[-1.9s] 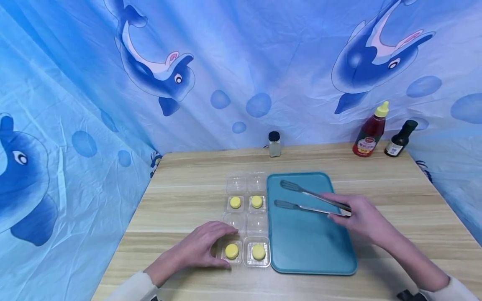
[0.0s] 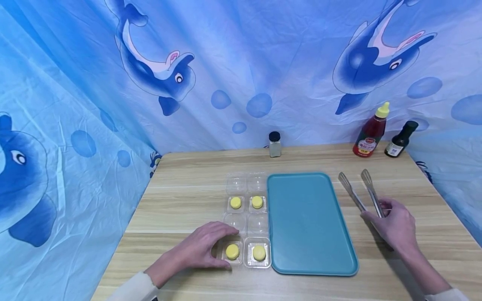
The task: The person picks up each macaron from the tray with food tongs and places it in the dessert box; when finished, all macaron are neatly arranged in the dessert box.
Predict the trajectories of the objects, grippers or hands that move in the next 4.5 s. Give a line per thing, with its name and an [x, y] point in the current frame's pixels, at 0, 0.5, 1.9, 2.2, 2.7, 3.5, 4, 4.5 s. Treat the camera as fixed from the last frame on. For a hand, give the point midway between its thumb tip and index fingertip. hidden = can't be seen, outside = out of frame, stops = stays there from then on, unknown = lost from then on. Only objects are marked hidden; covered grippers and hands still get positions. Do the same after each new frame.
left hand: [230, 253] [230, 253] [218, 208] [217, 198] [223, 185] [245, 178] [247, 180] [247, 175]
right hand: [372, 209] [372, 209] [355, 185] [337, 185] [291, 182] [265, 179] [261, 179] [262, 174]

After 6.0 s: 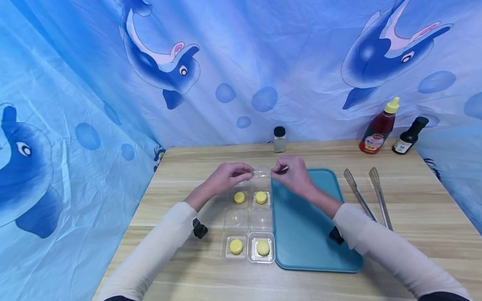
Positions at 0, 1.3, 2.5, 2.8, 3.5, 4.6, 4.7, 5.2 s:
clear plastic dessert box lid: [262, 173] [261, 186] [261, 194] stops
left hand: [249, 175] [250, 188] [251, 193] [251, 195] [250, 195] [251, 198] stops
right hand: [270, 175] [262, 188] [263, 194] [263, 196] [263, 196] stops

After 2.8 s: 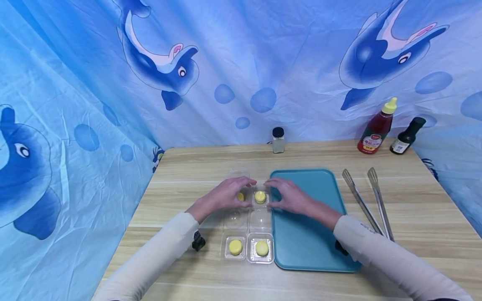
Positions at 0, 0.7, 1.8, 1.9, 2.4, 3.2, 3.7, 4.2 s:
left hand: [250, 195] [249, 196] [250, 198] [250, 199] [250, 200] [243, 182] [222, 169] [224, 174]
right hand: [262, 196] [262, 197] [261, 198] [261, 199] [260, 200] [258, 187] [248, 175] [243, 174]

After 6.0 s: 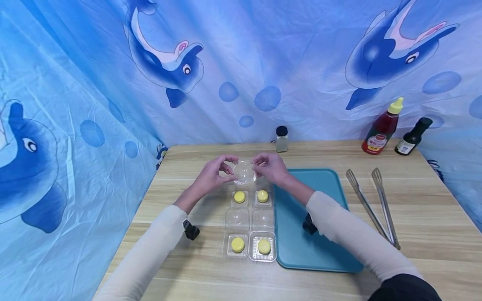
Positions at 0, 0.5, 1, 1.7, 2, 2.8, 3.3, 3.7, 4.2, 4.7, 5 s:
clear plastic dessert box lid: [244, 171] [245, 171] [246, 172] [241, 177] [239, 184] [238, 194] stops
left hand: [233, 171] [230, 173] [233, 172] [232, 176] [229, 186] [228, 194] [228, 196] [228, 198] [228, 198] [230, 191] [238, 203]
right hand: [248, 166] [250, 171] [251, 173] [243, 177] [240, 186] [238, 194] [237, 197] [238, 198] [243, 197] [255, 191] [267, 201]

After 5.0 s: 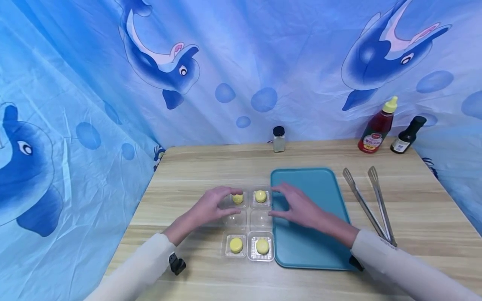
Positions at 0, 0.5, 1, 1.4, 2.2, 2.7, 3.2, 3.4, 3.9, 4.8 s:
clear plastic dessert box lid: [261, 218] [261, 218] [260, 218] [261, 218] [261, 206] [262, 200] [264, 198] [265, 199] [265, 200] [261, 217]
left hand: [236, 203] [244, 218] [247, 220] [247, 221] [249, 206] [250, 203] [252, 201] [250, 201] [251, 202] [250, 220]
right hand: [265, 202] [268, 216] [267, 218] [267, 219] [267, 208] [268, 197] [272, 198] [274, 202] [274, 207] [262, 219]

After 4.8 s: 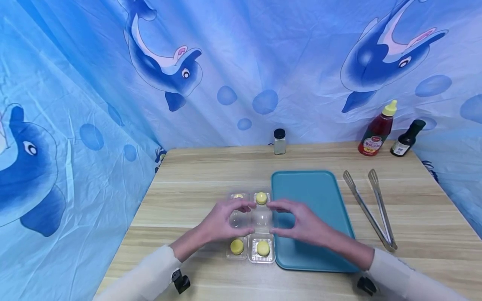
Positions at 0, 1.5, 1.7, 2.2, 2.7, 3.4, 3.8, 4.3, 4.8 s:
clear plastic dessert box lid: [262, 218] [262, 246] stops
left hand: [251, 221] [252, 251] [251, 251] [252, 251] [251, 251] [252, 252] [252, 251] [230, 214] [214, 216]
right hand: [264, 220] [264, 252] [263, 252] [263, 252] [263, 251] [263, 251] [262, 251] [251, 224] [240, 223]

